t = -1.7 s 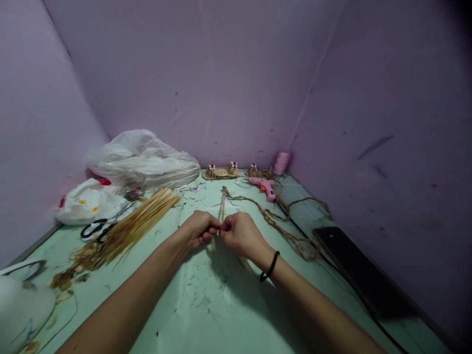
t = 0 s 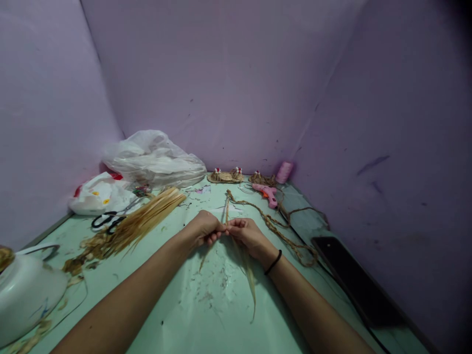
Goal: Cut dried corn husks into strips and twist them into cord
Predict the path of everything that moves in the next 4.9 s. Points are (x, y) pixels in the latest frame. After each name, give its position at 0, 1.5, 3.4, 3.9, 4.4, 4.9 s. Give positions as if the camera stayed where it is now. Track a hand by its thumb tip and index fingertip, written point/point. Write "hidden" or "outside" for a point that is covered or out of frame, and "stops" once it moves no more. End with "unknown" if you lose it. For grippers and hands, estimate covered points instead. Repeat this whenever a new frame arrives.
dried corn husk strip: hidden hidden hidden hidden (205, 197) (253, 271)
right hand: (225, 231)/(226, 232) (225, 231)/(230, 235) (203, 199)/(207, 197) unknown

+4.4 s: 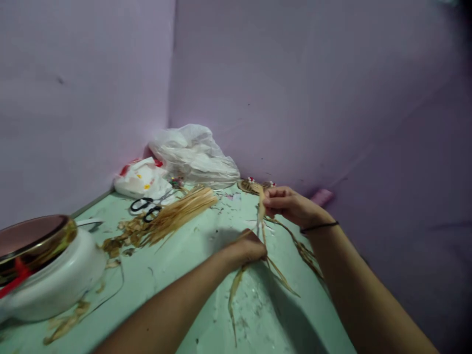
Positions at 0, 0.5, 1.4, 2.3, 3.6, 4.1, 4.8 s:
braided corn husk cord: (264, 242) (272, 241) (275, 239) (275, 238) (275, 235) (272, 240) (276, 243)
dried corn husk strip: (261, 211) (297, 308) (277, 254) (246, 296) (239, 335) (243, 299) (242, 287)
left hand: (266, 260)/(266, 256) (271, 255)/(267, 257) (275, 255)/(270, 257) (274, 255)/(272, 257) (283, 267)/(278, 270) (273, 259)/(272, 263) (276, 262)/(270, 270)
right hand: (265, 205)/(271, 209) (288, 268)/(285, 265) (276, 258)/(277, 262) (268, 253)/(275, 257) (273, 263)/(272, 258) (272, 262)/(273, 257) (277, 262)/(275, 257)

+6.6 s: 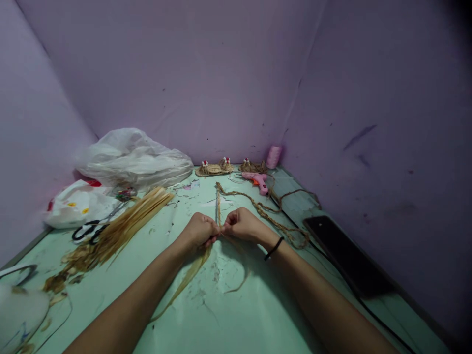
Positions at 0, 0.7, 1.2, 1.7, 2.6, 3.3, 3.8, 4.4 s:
left hand: (220, 232)/(218, 236) (218, 231)/(215, 233) (215, 235)/(213, 236) (219, 247)/(220, 249) (217, 234)/(217, 237) (212, 233)/(213, 232) (212, 235)/(214, 230) (219, 229)/(216, 232)
right hand: (225, 232)/(225, 233) (224, 226)/(225, 230) (220, 232)/(221, 233) (220, 234)/(218, 230) (218, 234)/(219, 232) (216, 233)/(216, 234) (219, 234)/(219, 235) (222, 233)/(223, 236)

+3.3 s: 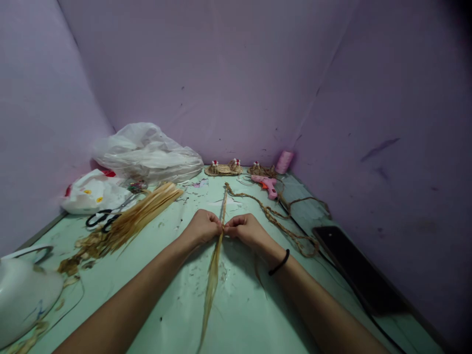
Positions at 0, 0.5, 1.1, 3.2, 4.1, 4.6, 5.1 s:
dried corn husk strip: hidden hidden hidden hidden (175, 196) (255, 262) (260, 264)
dried corn husk strip: hidden hidden hidden hidden (233, 198) (255, 261) (263, 268)

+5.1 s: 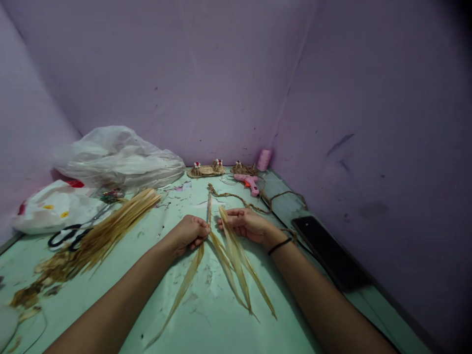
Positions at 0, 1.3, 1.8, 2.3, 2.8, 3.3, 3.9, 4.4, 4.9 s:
dried corn husk strip: (237, 264) (236, 260) (236, 260) (236, 260) (236, 260) (228, 222) (242, 261) (257, 279) (192, 284)
dried corn husk strip: (249, 265) (251, 209) (249, 252) (178, 166) (174, 213) stops
right hand: (228, 223)/(222, 217) (256, 208)/(253, 204) (240, 231)/(242, 235) (174, 164)/(181, 167) (236, 232)/(239, 235) (228, 222)/(224, 224) (216, 234)/(216, 238) (218, 233)/(223, 240) (213, 236)/(215, 242)

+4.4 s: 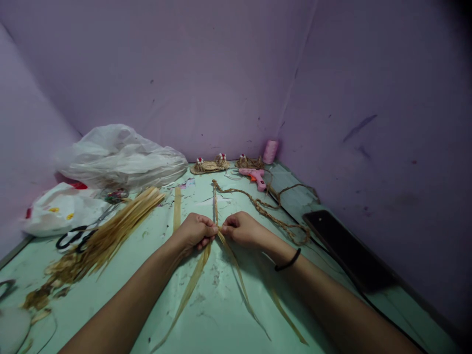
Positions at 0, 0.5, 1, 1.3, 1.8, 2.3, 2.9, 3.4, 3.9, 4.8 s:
dried corn husk strip: (269, 288) (194, 295) (164, 299) (171, 299) (172, 298) (188, 312) hidden hidden hidden hidden
left hand: (219, 231)/(216, 236) (216, 233)/(216, 237) (224, 229)/(221, 233) (224, 228)/(218, 235) (219, 233)/(214, 233) (213, 237)/(211, 239) (225, 242)/(225, 246) (221, 235)/(221, 239) unknown
right hand: (223, 231)/(229, 238) (218, 235)/(221, 241) (212, 230)/(220, 229) (217, 232)/(226, 230) (219, 231)/(221, 233) (219, 232)/(224, 233) (224, 234)/(224, 232) (221, 236)/(222, 233) (228, 239)/(228, 245) (222, 237)/(222, 240)

